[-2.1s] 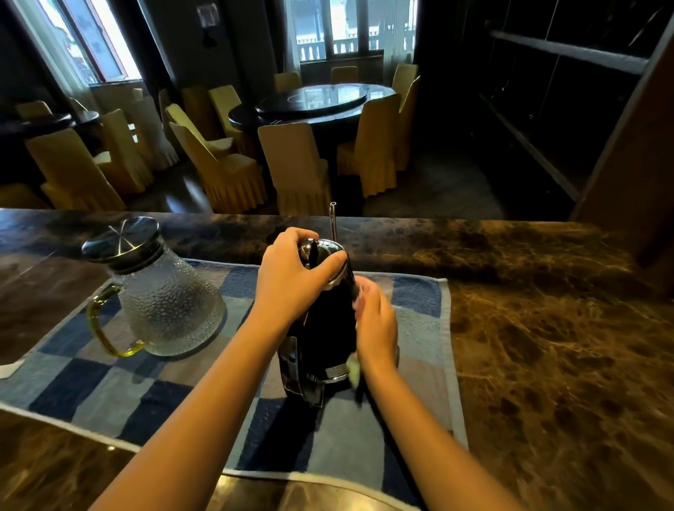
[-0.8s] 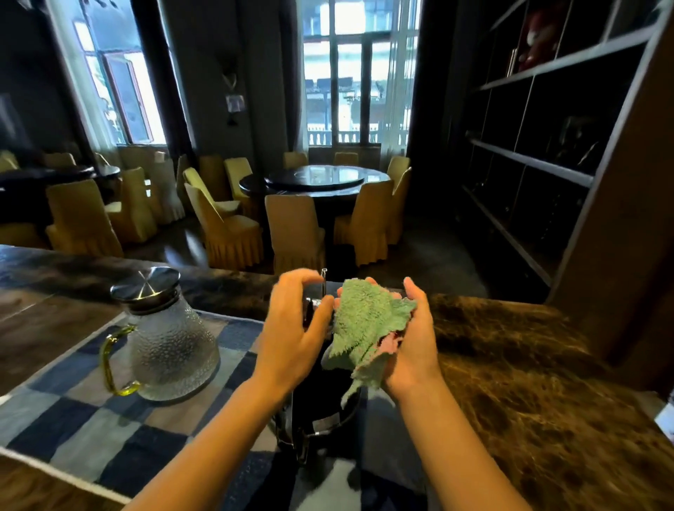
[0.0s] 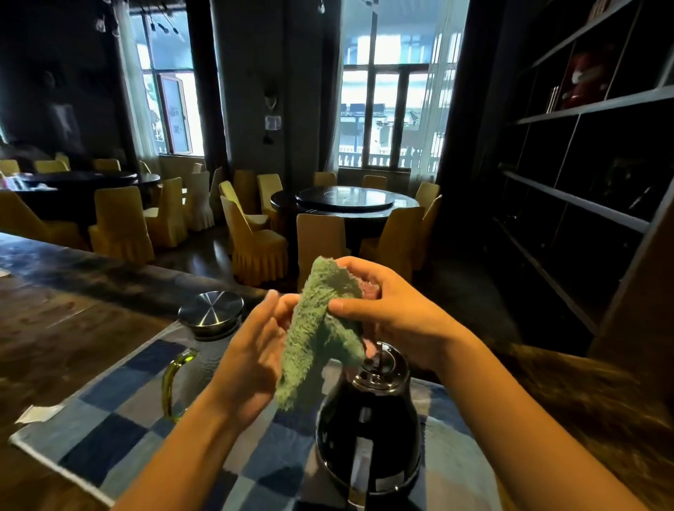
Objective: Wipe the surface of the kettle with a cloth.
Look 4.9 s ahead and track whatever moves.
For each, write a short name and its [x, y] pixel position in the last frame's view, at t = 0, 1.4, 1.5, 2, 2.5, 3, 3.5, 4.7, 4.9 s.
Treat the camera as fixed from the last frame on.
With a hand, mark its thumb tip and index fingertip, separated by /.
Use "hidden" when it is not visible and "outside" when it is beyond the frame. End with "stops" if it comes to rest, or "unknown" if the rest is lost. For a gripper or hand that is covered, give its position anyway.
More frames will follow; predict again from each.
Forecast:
green and pink cleaning cloth: [319, 327] [342, 386] [339, 387] [323, 419] [332, 418] [331, 430] [329, 440] [337, 426] [342, 398]
left hand: [294, 299]/[330, 299] [337, 371]/[357, 377] [337, 372]/[361, 378] [330, 378]/[350, 374] [332, 409]/[330, 377] [323, 414]/[322, 386] [321, 398]/[322, 379] [335, 384]/[347, 361] [350, 332]/[374, 334]
right hand: [324, 307]/[314, 278] [366, 342]/[348, 344] [366, 341]/[348, 344] [370, 339]/[350, 344] [367, 336]/[348, 343] [369, 336]/[348, 343] [369, 338]/[350, 342] [369, 332]/[365, 322] [368, 330]/[375, 315]

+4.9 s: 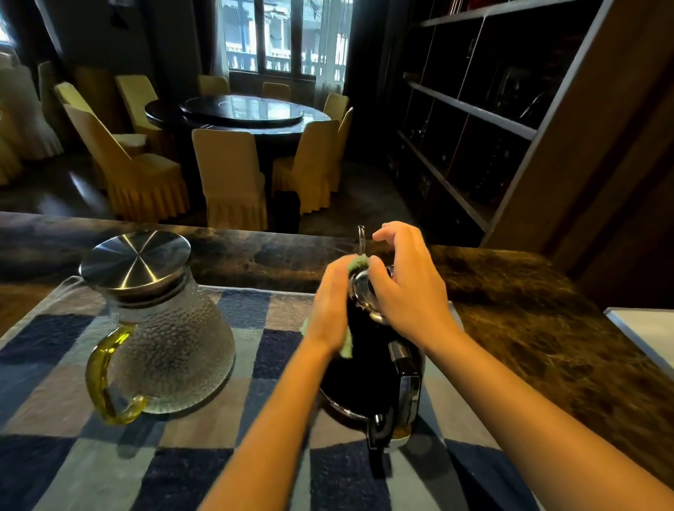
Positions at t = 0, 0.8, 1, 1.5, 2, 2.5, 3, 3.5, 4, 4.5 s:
green and pink cleaning cloth: [347, 335] [331, 320] [345, 387] [322, 317] [331, 336] [336, 295] [352, 346] [339, 384] [330, 318] [330, 343]
left hand: [343, 260]/[369, 257] [339, 287]/[361, 292] [332, 334]/[329, 309] [321, 309]/[343, 311] [338, 283]/[362, 287] [338, 296]/[352, 283] [342, 300]/[360, 285] [327, 341]/[327, 310] [333, 286]/[360, 291] [344, 271]/[372, 282]
right hand: [371, 254]/[373, 236] [343, 272]/[349, 271] [347, 272]/[350, 271] [348, 271]/[351, 269] [352, 269]/[348, 271] [350, 270]/[350, 273] [350, 270]/[351, 270] [349, 271]/[355, 267] [351, 269]/[357, 264] [352, 268]/[358, 260]

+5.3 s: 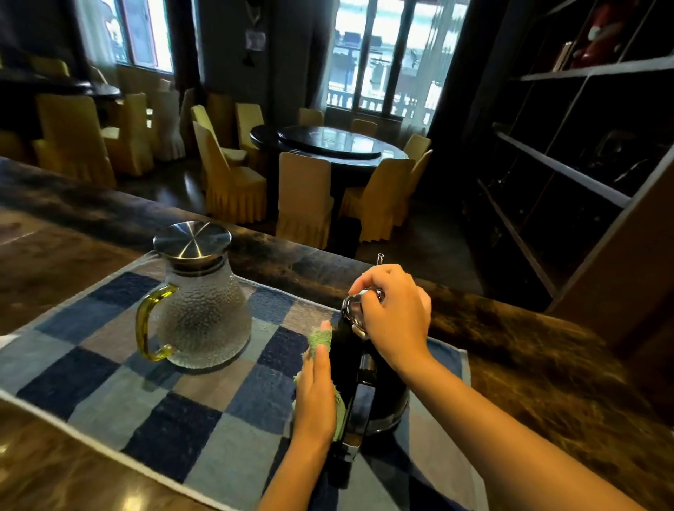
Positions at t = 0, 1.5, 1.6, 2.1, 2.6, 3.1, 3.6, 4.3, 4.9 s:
green and pink cleaning cloth: [336, 402] [381, 401] [379, 398] [374, 404] [379, 404] [380, 411] [376, 417] [368, 420] [368, 406]
left hand: [325, 335]/[324, 324] [372, 353]/[367, 355] [369, 352]/[361, 359] [357, 355]/[358, 365] [375, 358]/[364, 373] [369, 361]/[369, 376] [369, 350]/[356, 355] [354, 341]/[382, 385] [361, 327]/[351, 333]
right hand: [369, 288]/[351, 294] [353, 302]/[352, 296] stops

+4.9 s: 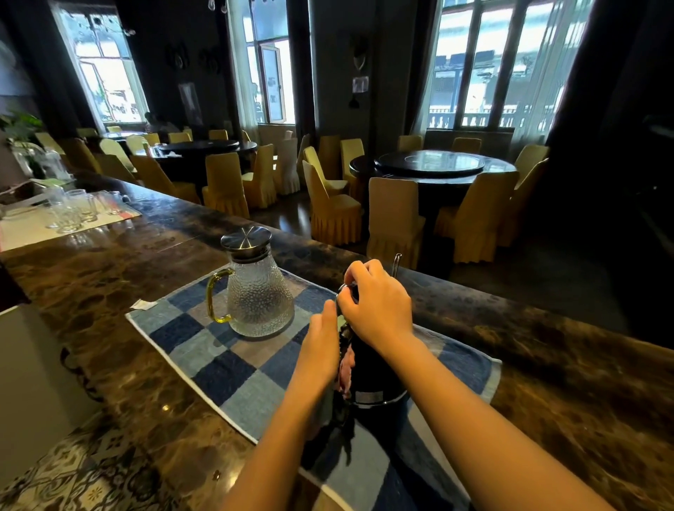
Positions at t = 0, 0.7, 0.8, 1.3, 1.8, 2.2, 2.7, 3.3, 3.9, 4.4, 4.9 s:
green and pink cleaning cloth: [342, 369] [327, 428] [327, 426] [337, 429] [338, 389] [339, 409] [343, 369] [342, 412] [342, 406] [334, 361] [344, 374]
left hand: [331, 298]/[344, 312] [336, 410]/[337, 382] [326, 408]/[325, 379] [349, 412]/[329, 411] [354, 356]/[355, 354] [348, 395]/[333, 376] [342, 324]/[332, 346] [339, 383]/[326, 392] [351, 374]/[328, 393] [335, 300]/[311, 335] [337, 313]/[333, 348]

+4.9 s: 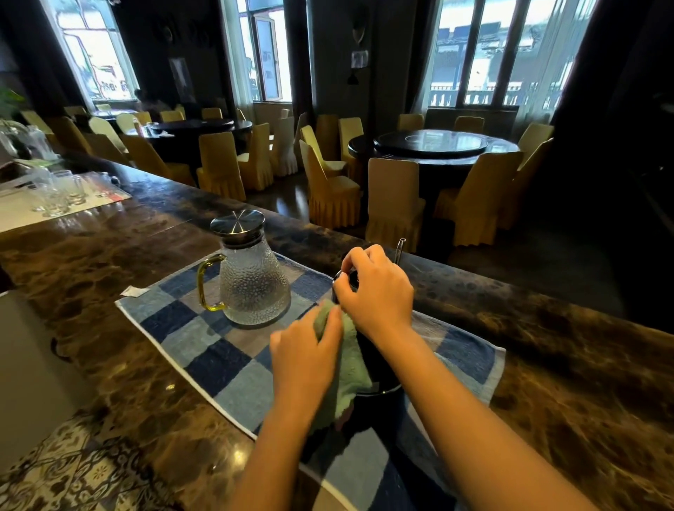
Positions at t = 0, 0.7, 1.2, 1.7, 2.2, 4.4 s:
green and pink cleaning cloth: [342, 369] [334, 380] [328, 422] [322, 408] [323, 301] [335, 318]
left hand: [335, 304]/[331, 340] [354, 321]/[336, 343] [337, 391]/[335, 399] [288, 349]/[321, 353] [291, 263]/[319, 254] [341, 269]/[372, 278]

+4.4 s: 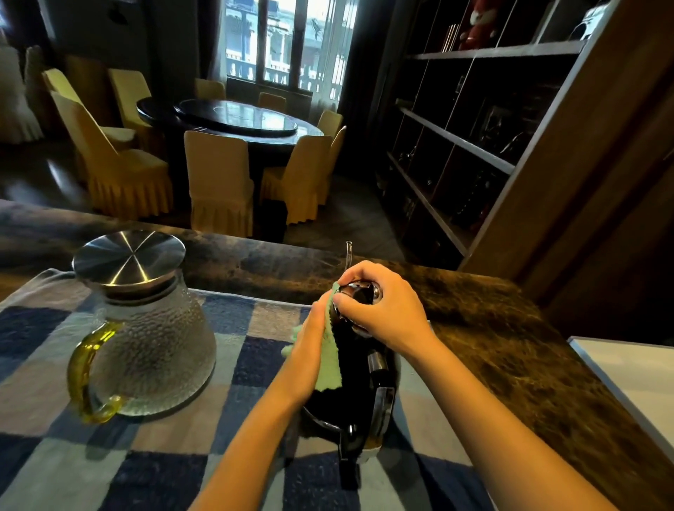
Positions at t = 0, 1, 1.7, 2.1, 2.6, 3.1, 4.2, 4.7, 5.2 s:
green and pink cleaning cloth: [327, 353] [320, 370] [315, 333] [301, 383] [314, 381] [374, 315] [400, 300] [400, 299] [401, 306]
left hand: [331, 294]/[346, 293] [320, 325]/[336, 308] [312, 274]/[354, 289] [297, 342]/[304, 327] [310, 336]/[330, 323] [337, 266]/[394, 263] [403, 324]/[349, 270] [417, 323]/[349, 272] [396, 310]/[351, 275]
right hand: [334, 295]/[340, 284] [323, 304]/[357, 281] [324, 304]/[359, 283] [323, 302]/[356, 280] [326, 302]/[358, 282] [417, 266]/[375, 278] [405, 292]/[376, 280] [420, 305]/[392, 295] [412, 303]/[394, 289]

